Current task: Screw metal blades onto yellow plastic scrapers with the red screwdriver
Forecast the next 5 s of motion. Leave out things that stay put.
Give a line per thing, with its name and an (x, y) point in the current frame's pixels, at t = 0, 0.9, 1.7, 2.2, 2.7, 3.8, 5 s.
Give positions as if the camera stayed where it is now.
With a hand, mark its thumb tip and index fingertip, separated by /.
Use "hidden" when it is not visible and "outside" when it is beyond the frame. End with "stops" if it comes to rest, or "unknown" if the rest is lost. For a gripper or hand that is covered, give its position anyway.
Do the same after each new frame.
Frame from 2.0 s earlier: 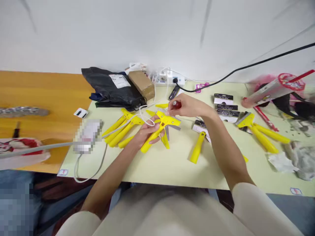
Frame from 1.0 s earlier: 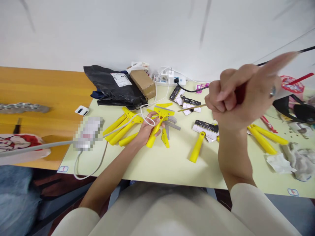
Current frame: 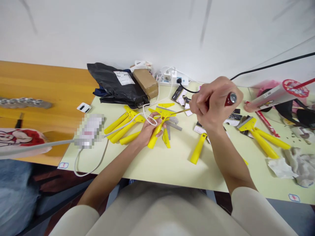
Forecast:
red screwdriver: (207, 105) (185, 95) (195, 100) (193, 103) (191, 103) (192, 107) (193, 108)
yellow plastic scraper: (158, 127) (155, 124) (157, 131) (158, 132) stops
left hand: (163, 120)/(159, 116) (158, 118)/(153, 113) (161, 125)/(155, 119) (163, 126)/(158, 119) (162, 126)/(157, 117) (162, 128)/(158, 119) (163, 128)/(160, 118)
right hand: (222, 84)/(195, 101) (183, 99)/(185, 80) (188, 109)/(188, 96) (189, 114)/(187, 96) (184, 113)/(186, 99) (185, 119)/(185, 101) (187, 119)/(191, 104)

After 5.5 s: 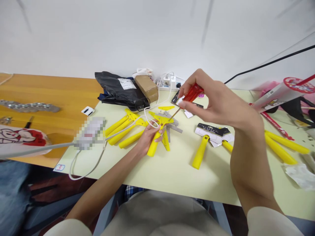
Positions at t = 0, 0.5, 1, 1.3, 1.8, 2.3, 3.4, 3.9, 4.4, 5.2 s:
red screwdriver: (188, 97) (196, 99) (198, 97) (194, 98) (195, 97) (187, 99) (186, 100) (182, 100) (185, 99) (186, 96)
left hand: (163, 128)/(159, 120) (164, 129)/(161, 121) (165, 129)/(162, 122) (166, 130)/(163, 122) (165, 129)/(163, 121) (166, 130)/(164, 125) stops
right hand: (182, 110)/(183, 94) (180, 110)/(198, 100) (178, 107)/(206, 96) (177, 108)/(200, 97) (175, 101)/(208, 94) (171, 109)/(185, 92) (177, 115)/(183, 99) (179, 109)/(181, 93) (179, 112)/(180, 95) (181, 105)/(180, 88)

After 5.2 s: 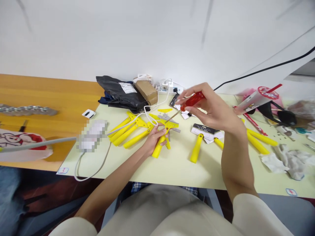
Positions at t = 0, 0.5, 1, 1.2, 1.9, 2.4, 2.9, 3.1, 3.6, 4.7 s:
red screwdriver: (189, 103) (216, 99) (310, 70) outside (198, 104) (193, 105) (187, 108) (187, 107) (188, 111) (199, 102)
yellow plastic scraper: (162, 138) (171, 141) (184, 130) (187, 125) (175, 87) (165, 82) (164, 82) (163, 84) (172, 90) (181, 114)
black and white packaging card: (187, 114) (187, 114) (187, 114) (187, 114) (187, 114) (186, 112) (183, 114) (183, 112) (183, 100) (188, 97)
left hand: (168, 130)/(164, 126) (178, 136)/(173, 129) (198, 121)/(188, 115) (205, 115)/(193, 110) (186, 75)/(175, 66) (171, 69)/(161, 66) (168, 69)/(159, 67) (166, 71)/(157, 71) (176, 74)/(166, 76) (190, 97)/(193, 96)
right hand: (185, 110)/(184, 97) (199, 90)/(218, 83) outside outside (195, 113)/(194, 105) (191, 112)/(191, 108) (185, 118)/(185, 109) (186, 115)/(185, 110) (191, 111)/(189, 115) (200, 101)/(195, 99)

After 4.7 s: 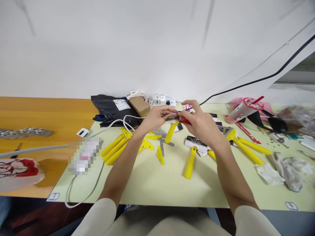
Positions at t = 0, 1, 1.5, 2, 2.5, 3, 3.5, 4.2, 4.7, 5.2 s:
red screwdriver: (185, 120) (211, 109) (204, 116) (180, 135) (161, 150) (165, 143) (166, 129) (159, 150) (159, 139) (167, 133)
yellow plastic scraper: (172, 128) (178, 134) (184, 141) (186, 159) stops
yellow plastic scraper: (144, 145) (144, 145) (144, 145) (144, 145) (137, 156) (144, 157) (143, 154) (140, 152) (146, 160) (145, 157)
black and white packaging card: (174, 117) (191, 116) (192, 125) (187, 135) (183, 145) stops
yellow plastic clamp plate: (160, 155) (160, 155) (160, 155) (160, 155) (160, 155) (160, 155) (160, 155) (158, 155) (157, 143) (154, 138)
left hand: (176, 116)/(178, 114) (191, 121)/(192, 122) (191, 131)/(187, 129) (171, 161)/(171, 154) (140, 153)/(142, 143) (150, 142)/(149, 137) (147, 145)/(144, 134) (145, 143)/(143, 135) (154, 148)/(153, 141) (153, 147)/(152, 140)
right hand: (185, 120)/(181, 117) (197, 111)/(199, 109) (196, 122)/(205, 122) unknown

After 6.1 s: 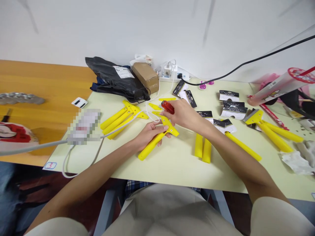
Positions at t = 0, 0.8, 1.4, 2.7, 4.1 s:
red screwdriver: (169, 108) (177, 114) (178, 107) (175, 115) (224, 78)
yellow plastic scraper: (157, 139) (151, 129) (154, 133) (153, 138) (152, 115)
yellow plastic clamp plate: (168, 125) (159, 113) (163, 120) (165, 125) (158, 101)
metal scraper blade: hidden (173, 119) (172, 120) (170, 124) (162, 96)
left hand: (169, 127)/(171, 125) (158, 117)/(156, 117) (162, 121)/(163, 122) (166, 128)/(165, 124) (158, 109)/(155, 100)
right hand: (162, 112)/(170, 115) (178, 120)/(183, 119) (171, 116)/(180, 120) (169, 123)/(179, 123) (201, 74)/(201, 89)

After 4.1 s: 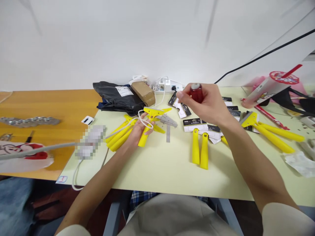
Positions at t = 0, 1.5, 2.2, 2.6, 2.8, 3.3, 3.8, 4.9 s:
red screwdriver: (196, 94) (186, 106) (176, 112) stops
yellow plastic scraper: (148, 127) (153, 132) (154, 136) stops
yellow plastic clamp plate: (154, 113) (162, 118) (164, 121) stops
metal scraper blade: (156, 109) (163, 114) (163, 117) stops
left hand: (153, 121)/(151, 112) (155, 130)/(155, 117) (157, 131)/(158, 121) (158, 132)/(159, 122) (159, 131)/(160, 124) stops
right hand: (177, 94)/(183, 103) (178, 110)/(180, 113) (168, 119)/(173, 118) (169, 119)/(174, 118) (169, 119)/(176, 117) (168, 119)/(173, 117) (167, 119)/(174, 117) (170, 119)/(176, 117)

